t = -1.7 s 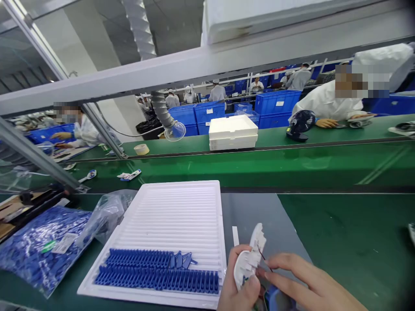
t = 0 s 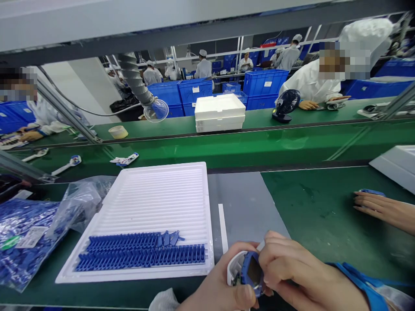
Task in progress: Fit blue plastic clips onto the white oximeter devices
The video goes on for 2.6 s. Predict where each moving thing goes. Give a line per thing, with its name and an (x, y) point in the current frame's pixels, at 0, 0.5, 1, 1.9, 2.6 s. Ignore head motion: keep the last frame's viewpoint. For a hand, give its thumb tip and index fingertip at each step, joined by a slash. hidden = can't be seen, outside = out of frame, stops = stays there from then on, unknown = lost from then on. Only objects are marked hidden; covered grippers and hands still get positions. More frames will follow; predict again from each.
white device with blue display: (247, 268) (236, 250) (238, 251) (232, 249) (230, 257)
left hand: (251, 297)/(259, 256) (266, 298)/(236, 234) (254, 272)/(242, 232) (219, 258)/(229, 237) (220, 238)/(233, 237)
right hand: (277, 282)/(277, 294) (249, 256)/(240, 254) (245, 261)/(246, 258) (264, 221)/(253, 211) (249, 270)/(245, 252)

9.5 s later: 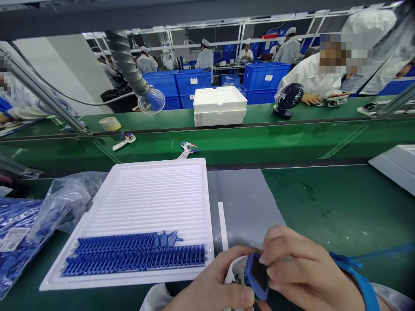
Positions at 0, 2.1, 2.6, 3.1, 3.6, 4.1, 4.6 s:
white device with blue display: (250, 275) (248, 242) (380, 190) stops
white device with blue display: (187, 150) (187, 150) (187, 150) (226, 167) (249, 237) (259, 282) (253, 272)
left hand: (255, 297)/(261, 256) (270, 282)/(249, 228) unknown
right hand: (274, 276)/(269, 281) (263, 241)/(260, 243) (243, 159)/(245, 155) (249, 181)/(241, 160) (272, 252)/(250, 238) (272, 277)/(261, 272) (287, 292)/(267, 280)

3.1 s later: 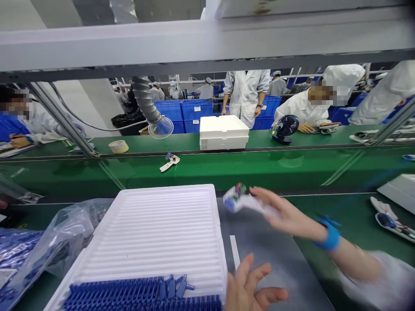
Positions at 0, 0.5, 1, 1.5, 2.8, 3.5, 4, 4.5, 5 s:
white device with blue display: (243, 201) (275, 286) outside outside (267, 295) hidden hidden (395, 244) (395, 244)
white device with blue display: (170, 162) (170, 162) (170, 162) (170, 162) (170, 162) (170, 162) (206, 148) (266, 296) outside
left hand: (227, 264)/(261, 258) outside/(275, 266) outside outside outside/(268, 272) unknown
right hand: (263, 214)/(252, 190) outside/(277, 290) outside outside outside unknown

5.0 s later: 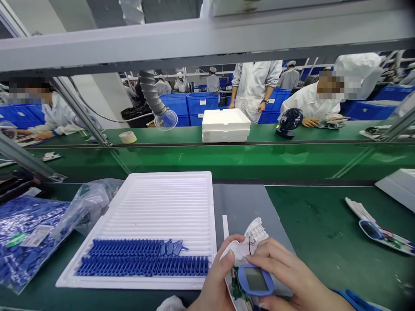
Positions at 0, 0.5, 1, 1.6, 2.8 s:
white device with blue display: (250, 266) (251, 291) (249, 286) (247, 274) (243, 259)
left hand: (230, 251)/(240, 241) outside/(272, 270) outside/(270, 277) outside/(262, 280) outside/(249, 258)
right hand: (258, 297)/(244, 264) (265, 297)/(253, 289) (269, 293)/(269, 299) (274, 289)/(279, 301) (253, 270)/(248, 273)

